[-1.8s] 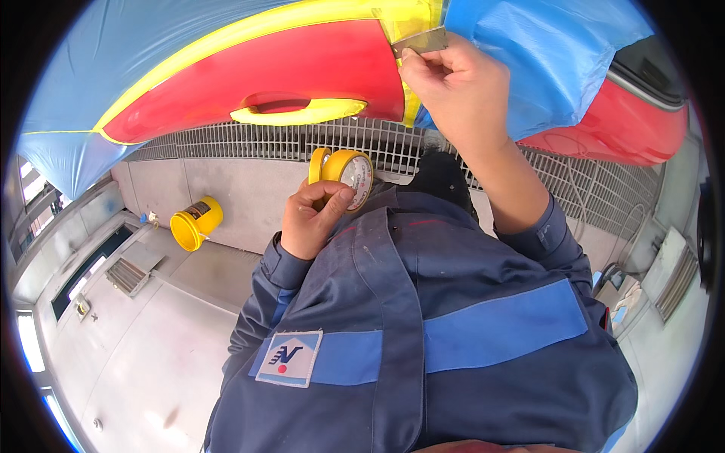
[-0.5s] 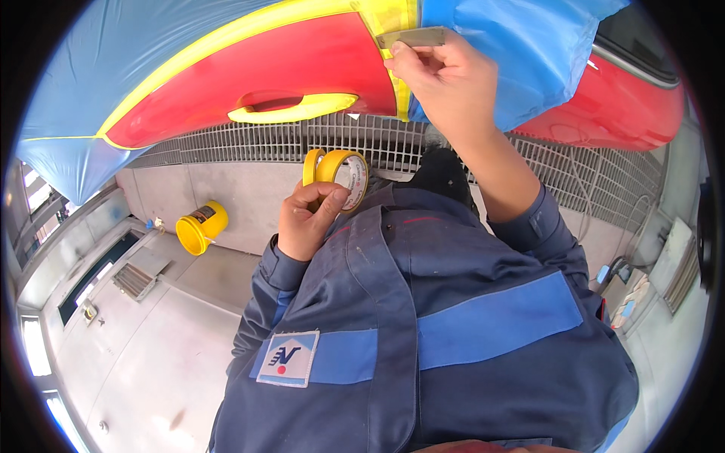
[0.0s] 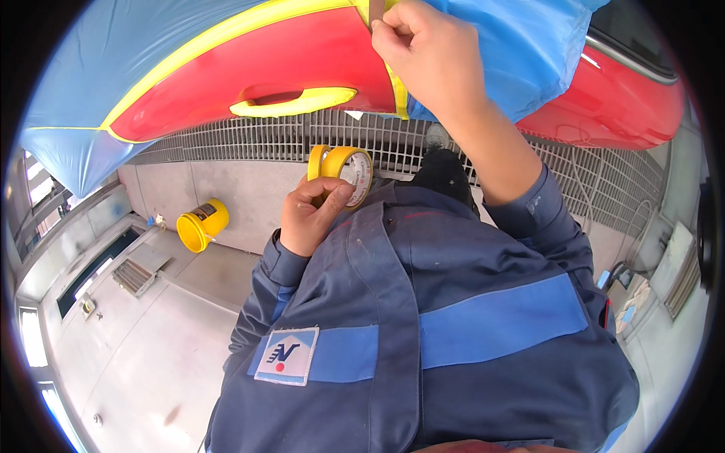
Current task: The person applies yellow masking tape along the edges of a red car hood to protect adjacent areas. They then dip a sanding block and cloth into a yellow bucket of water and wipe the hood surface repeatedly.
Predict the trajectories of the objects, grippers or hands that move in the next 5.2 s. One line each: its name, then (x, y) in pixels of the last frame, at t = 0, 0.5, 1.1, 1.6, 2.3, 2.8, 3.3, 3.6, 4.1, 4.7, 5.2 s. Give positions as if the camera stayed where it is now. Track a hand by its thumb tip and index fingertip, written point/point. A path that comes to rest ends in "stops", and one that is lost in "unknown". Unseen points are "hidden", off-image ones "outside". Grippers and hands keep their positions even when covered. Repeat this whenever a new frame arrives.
flat metal blade: (376, 11) (428, 50) (415, 60) (412, 58) (411, 53) (407, 34) (388, 27) (429, 30) (416, 67) (414, 66) (408, 66)
right hand: (382, 22)/(400, 32) (409, 52)/(415, 53) (400, 65)/(409, 66) (399, 62)/(406, 62) (396, 56)/(400, 53) (390, 48)/(395, 36) (382, 46)/(389, 37) (404, 43)/(408, 42) (399, 71)/(407, 66) stops

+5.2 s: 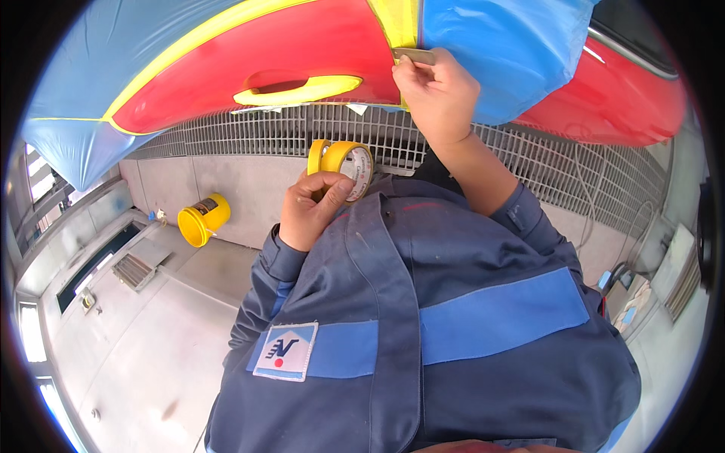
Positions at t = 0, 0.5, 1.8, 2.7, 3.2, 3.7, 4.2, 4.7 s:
flat metal blade: (413, 55) (414, 53) (435, 34) (412, 61) (437, 98) (410, 90) (413, 70) (416, 47)
wide yellow masking tape roll: (349, 170) (353, 170) (349, 172) (351, 173) (346, 183) (332, 192) (341, 184) (343, 178)
narrow yellow masking tape roll: (317, 157) (323, 155) (317, 160) (320, 160) (317, 171) (305, 182) (313, 174) (313, 169)
left hand: (344, 186)/(346, 183) (347, 186)/(349, 183) (343, 189)/(346, 186) (350, 191)/(350, 189) (343, 201)/(344, 200) (324, 211)/(326, 210) (336, 203)/(337, 202) (340, 198)/(340, 196)
right hand: (399, 59)/(408, 56) (401, 58)/(409, 55) (411, 44)/(417, 43) (398, 65)/(406, 62) (421, 97)/(426, 92) (398, 86)/(401, 81) (402, 71)/(408, 69) (400, 49)/(411, 49)

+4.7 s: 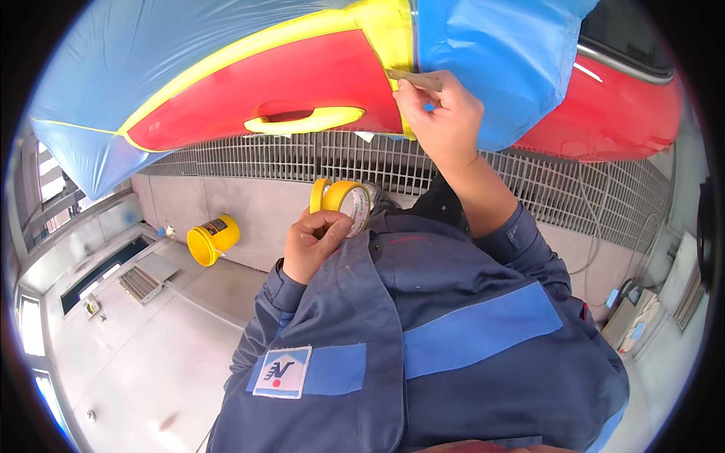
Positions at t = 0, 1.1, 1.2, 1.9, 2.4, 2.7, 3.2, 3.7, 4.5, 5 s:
flat metal blade: (415, 79) (370, 256) (363, 269) outside outside outside hidden hidden hidden hidden
wide yellow masking tape roll: (348, 205) (336, 264) (330, 289) outside outside outside outside (369, 420) (331, 421) (336, 429)
narrow yellow masking tape roll: (319, 196) (324, 257) (320, 280) outside outside outside (381, 443) (369, 396) (404, 297) (391, 342)
left hand: (344, 225)/(345, 222) (371, 262)/(367, 256) (368, 280)/(365, 273) outside outside outside (390, 447)/(366, 449) (357, 412)/(345, 404) (333, 412)/(324, 425) (382, 345)/(380, 325)
right hand: (399, 82)/(410, 81) (368, 239)/(358, 248) (362, 253)/(354, 261) (352, 283)/(350, 283) (339, 313)/(338, 312) (358, 315)/(356, 311) (359, 441)/(364, 431) (349, 399)/(349, 395) (392, 295)/(389, 290) (399, 351)/(396, 344)

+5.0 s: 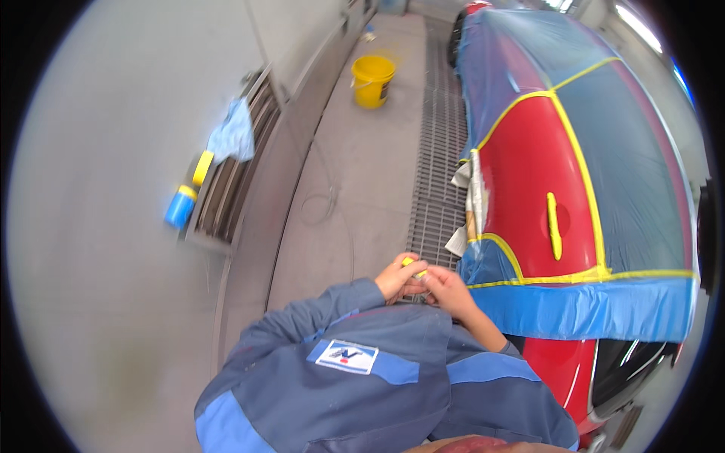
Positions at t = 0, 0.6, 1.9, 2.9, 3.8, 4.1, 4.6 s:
narrow yellow masking tape roll: (415, 268) (433, 290) (522, 299) (546, 286) (524, 320) stops
left hand: (420, 260)/(419, 257) (429, 263)/(430, 274) (528, 283)/(513, 288) (555, 278)/(534, 299) (528, 291)/(541, 285) (511, 290)/(519, 281) (506, 290)/(507, 285)
right hand: (421, 278)/(413, 275) (441, 301)/(438, 302) (534, 311)/(523, 310) (552, 292)/(544, 286) (525, 326)/(517, 325) stops

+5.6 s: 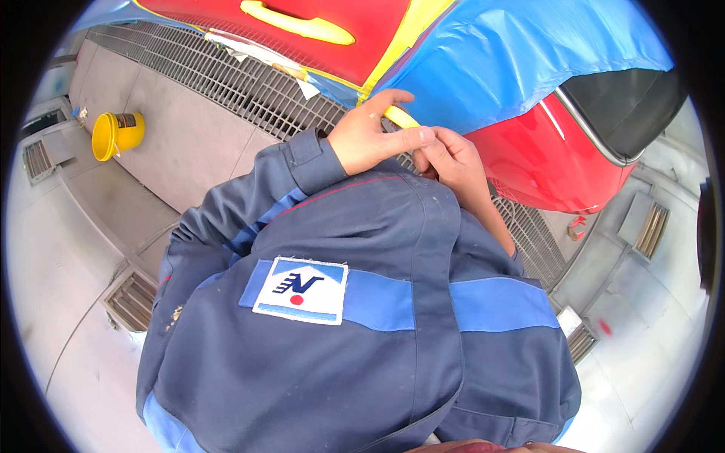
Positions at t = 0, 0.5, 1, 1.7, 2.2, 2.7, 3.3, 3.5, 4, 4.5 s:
narrow yellow masking tape roll: (402, 120) (393, 130) (376, 118) (371, 122) (382, 132) (374, 120) (359, 126) (368, 130) (360, 133) (369, 109)
left hand: (418, 124)/(410, 102) (361, 69)/(384, 99) (367, 113)/(388, 101) (355, 110)/(372, 105) (356, 116)/(375, 112) (363, 111)/(371, 101) (358, 105)/(378, 96) (361, 111)/(377, 100) (359, 120)/(366, 113) (387, 97)/(386, 91)
right hand: (423, 136)/(408, 146) (421, 165)/(396, 138) (394, 141)/(381, 133) (383, 142)/(373, 145) (393, 151)/(387, 146) (375, 137)/(365, 135) (392, 134)/(389, 119) (398, 140)/(399, 136) (391, 144)/(399, 145) (392, 103)/(395, 81)

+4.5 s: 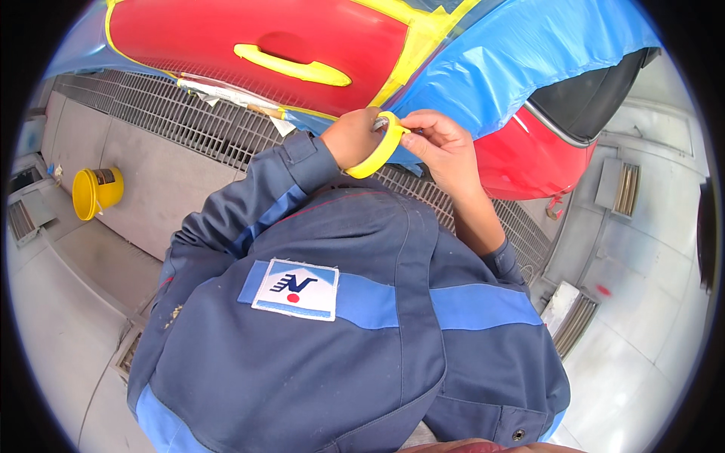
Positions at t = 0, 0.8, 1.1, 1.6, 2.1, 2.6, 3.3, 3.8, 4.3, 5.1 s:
narrow yellow masking tape roll: (375, 145) (395, 103) (395, 109) (399, 112) (393, 110) (393, 109) (387, 110) (386, 116) (386, 123) (383, 99)
left hand: (385, 131)/(382, 125) (390, 132)/(387, 119) (390, 116)/(393, 120) (397, 113)/(402, 129) (391, 107)/(397, 118) (386, 105)/(391, 115) (388, 113)/(382, 123) (383, 110)/(382, 126) (380, 106)/(381, 123) (403, 105)/(389, 106)
right hand: (402, 140)/(402, 120) (443, 42)/(440, 49) (424, 23)/(430, 23) (419, 29)/(426, 27) (421, 26)/(430, 21) (423, 54)/(409, 48) (435, 64)/(407, 58) (435, 64)/(404, 59) (427, 77)/(398, 68) (425, 82)/(397, 73)

